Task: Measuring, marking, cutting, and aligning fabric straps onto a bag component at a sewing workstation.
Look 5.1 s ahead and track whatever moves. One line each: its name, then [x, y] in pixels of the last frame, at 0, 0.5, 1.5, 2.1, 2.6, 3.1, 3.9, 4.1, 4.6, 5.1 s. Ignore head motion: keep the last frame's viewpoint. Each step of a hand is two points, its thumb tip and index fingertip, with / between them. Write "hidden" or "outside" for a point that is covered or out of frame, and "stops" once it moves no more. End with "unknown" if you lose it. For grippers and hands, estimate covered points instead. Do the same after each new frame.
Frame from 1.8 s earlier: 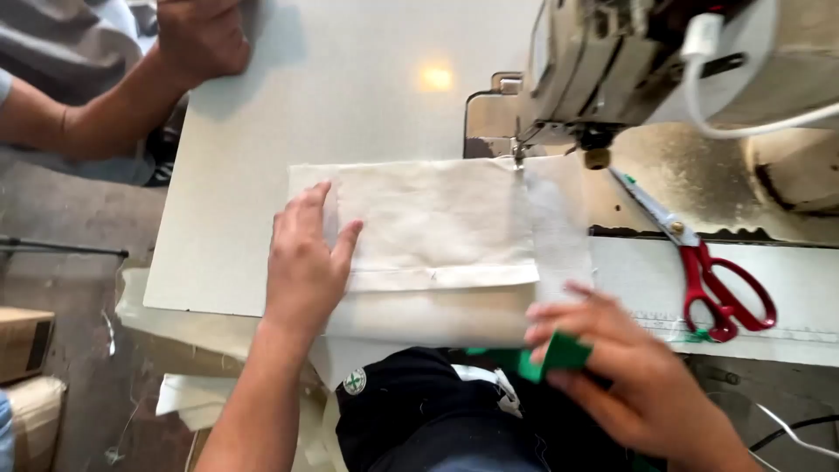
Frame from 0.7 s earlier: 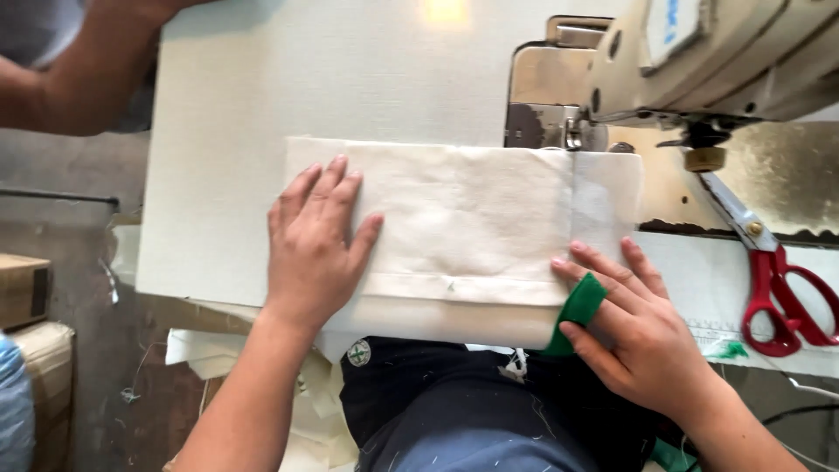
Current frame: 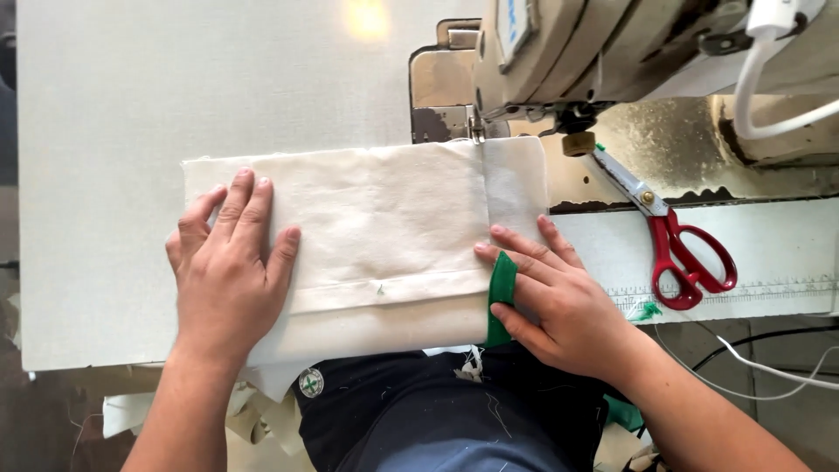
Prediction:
white fabric bag panel with pocket: [367, 260] [370, 259] [388, 283] [388, 283] [388, 283] [359, 271] [358, 249] [357, 248] [363, 240] [366, 253]
green fabric strap: [501, 296] [511, 299] outside [492, 290] [472, 252] [465, 249] [471, 251] [473, 255] [475, 250] [471, 260]
left hand: [294, 231]/[266, 184] [353, 241]/[325, 192] outside [480, 163]/[465, 161] [461, 133]/[456, 127] [452, 146]/[453, 148] [453, 140]/[469, 153] [463, 193]/[465, 177] [467, 192]/[468, 161] [474, 222]/[465, 164]
right hand: [495, 306]/[477, 262] [501, 315]/[491, 275] [689, 414]/[692, 349] [508, 323]/[526, 288] [479, 257]/[473, 256] [472, 278]/[467, 270] [476, 277]/[469, 257] [475, 283]/[472, 259] [475, 268]/[474, 229] [527, 263]/[532, 218]

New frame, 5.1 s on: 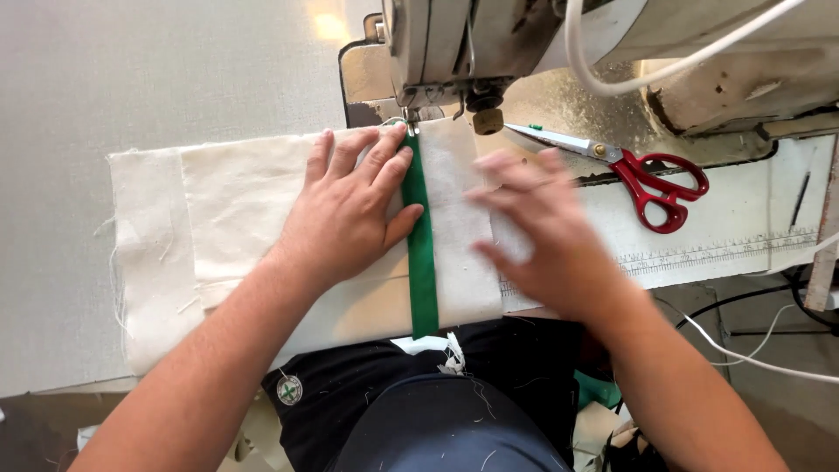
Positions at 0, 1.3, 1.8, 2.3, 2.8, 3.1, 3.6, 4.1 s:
white fabric bag panel with pocket: [308, 249] [301, 258] [304, 273] [307, 261] [297, 247] [291, 225] [289, 212] [299, 211]
green fabric strap: [421, 249] [421, 250] [431, 268] [426, 254] [425, 237] [422, 228] [431, 212] [445, 208]
left hand: [419, 211]/[406, 154] [422, 225]/[409, 165] [422, 235]/[409, 189] [426, 246]/[409, 186] [423, 239]/[410, 159] [417, 198]/[406, 125] [406, 123]/[399, 65] [394, 45]/[395, 36]
right hand: [473, 246]/[470, 201] [484, 388]/[460, 356] [444, 369]/[446, 379] [446, 313]/[440, 275] [435, 306]/[429, 257] [427, 273]/[424, 220] [441, 248]/[435, 184] [674, 219]/[674, 178]

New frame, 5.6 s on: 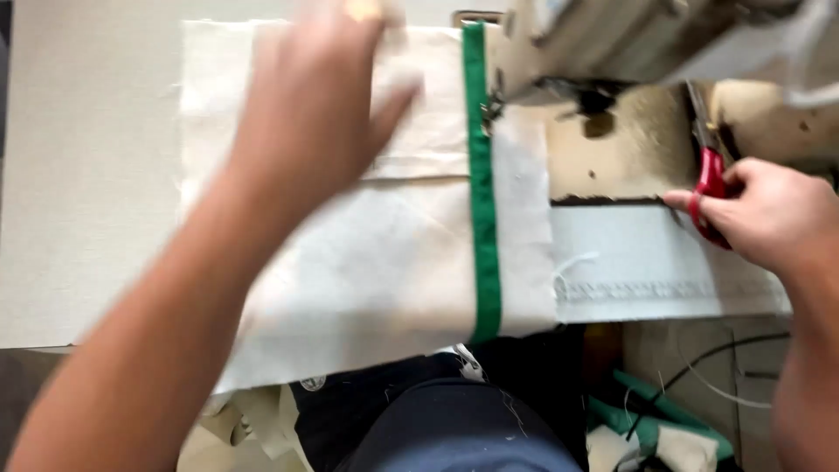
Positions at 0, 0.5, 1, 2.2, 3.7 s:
white fabric bag panel with pocket: [374, 203] [374, 203] [374, 203] [359, 139] [368, 120]
green fabric strap: [484, 210] [470, 242] [482, 238] [479, 193] [489, 206]
right hand: [671, 194]/[722, 210] [602, 317]/[595, 291] [520, 332]/[498, 318] [499, 272]/[497, 226] [510, 314]/[496, 270]

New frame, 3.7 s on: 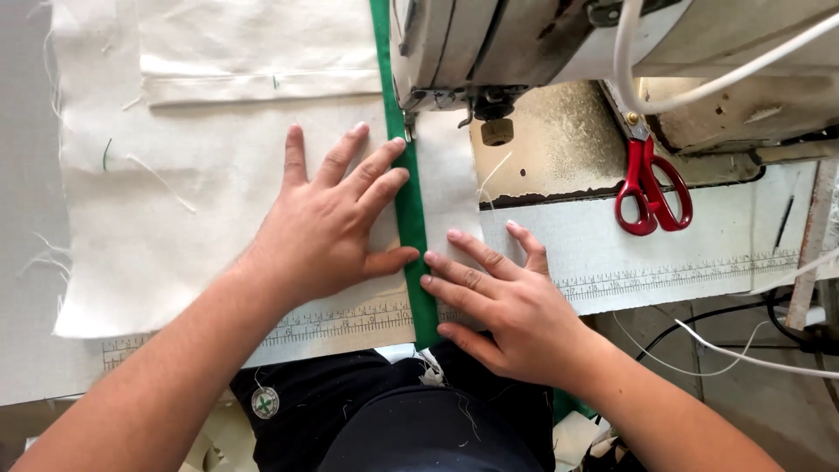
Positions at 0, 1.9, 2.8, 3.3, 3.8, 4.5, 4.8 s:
green fabric strap: [412, 216] [409, 235] stops
metal ruler: [814, 239] [511, 392] [400, 335] [407, 354] [380, 366] [387, 346] [387, 357]
thin black marking pen: [783, 223] [783, 223] [783, 223] hidden hidden [477, 393] [467, 421]
left hand: [418, 257]/[404, 173] [369, 247]/[353, 177] [393, 280]/[383, 221] [392, 279]/[382, 201] [385, 427]/[386, 415] [328, 239]/[359, 253] [362, 258]/[359, 183]
right hand: [440, 326]/[423, 282] outside [767, 207]/[791, 203] unknown

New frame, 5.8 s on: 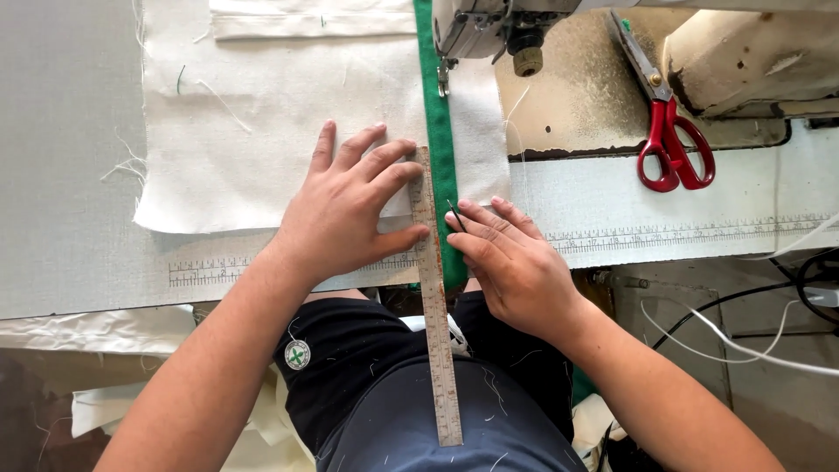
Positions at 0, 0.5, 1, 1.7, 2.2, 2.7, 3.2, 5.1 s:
green fabric strap: [444, 177] [444, 177] [444, 177] [444, 177] [444, 177] [444, 177] [444, 177] [441, 211]
thin black marking pen: [458, 218] [455, 216] [483, 120] [472, 123] [475, 123] [479, 123] hidden [729, 223]
left hand: [422, 234]/[420, 171] [431, 237]/[418, 178] [440, 239]/[428, 176] [441, 236]/[431, 174] [439, 236]/[431, 174] [440, 238]/[431, 175] [444, 239]/[432, 166] [439, 363]/[425, 377]
right hand: [461, 255]/[443, 238] [468, 249]/[443, 234] [472, 122]/[458, 126] [458, 120]/[454, 124] [458, 121]/[456, 126] [463, 122]/[462, 126] [657, 197]/[650, 205] outside/[829, 176]

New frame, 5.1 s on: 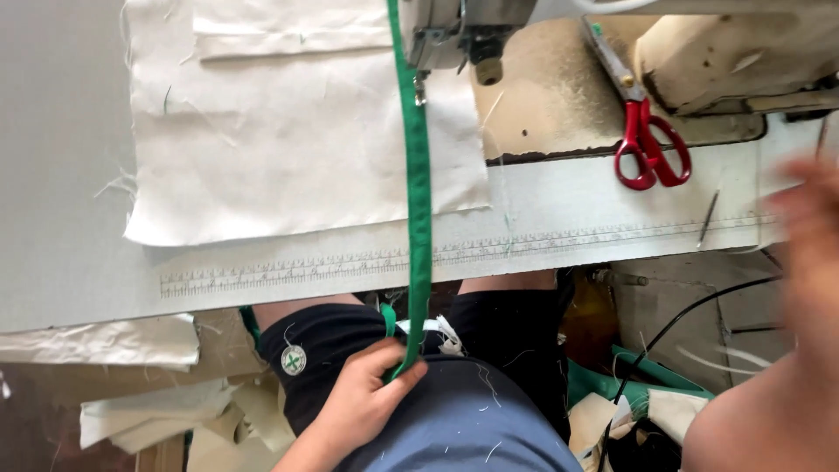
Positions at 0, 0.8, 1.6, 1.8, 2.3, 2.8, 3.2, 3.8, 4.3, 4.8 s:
green fabric strap: [419, 216] [421, 226] [422, 212] [425, 216] [428, 246] [436, 267] [422, 272] [438, 344] [409, 210] [410, 183]
left hand: [423, 365]/[411, 379] [423, 345]/[408, 301] [426, 306]/[425, 300] [423, 304]/[423, 301] [427, 382]/[421, 382] outside [302, 442]/[264, 440] [139, 270]/[134, 275] outside outside
right hand: [795, 193]/[783, 168] [567, 333]/[577, 319] [416, 241]/[421, 241] [510, 191]/[496, 184] [450, 382]/[412, 368] outside/[353, 396] [314, 471]/[306, 408] [409, 305]/[406, 317] [382, 178]/[368, 170] [385, 170]/[375, 160]

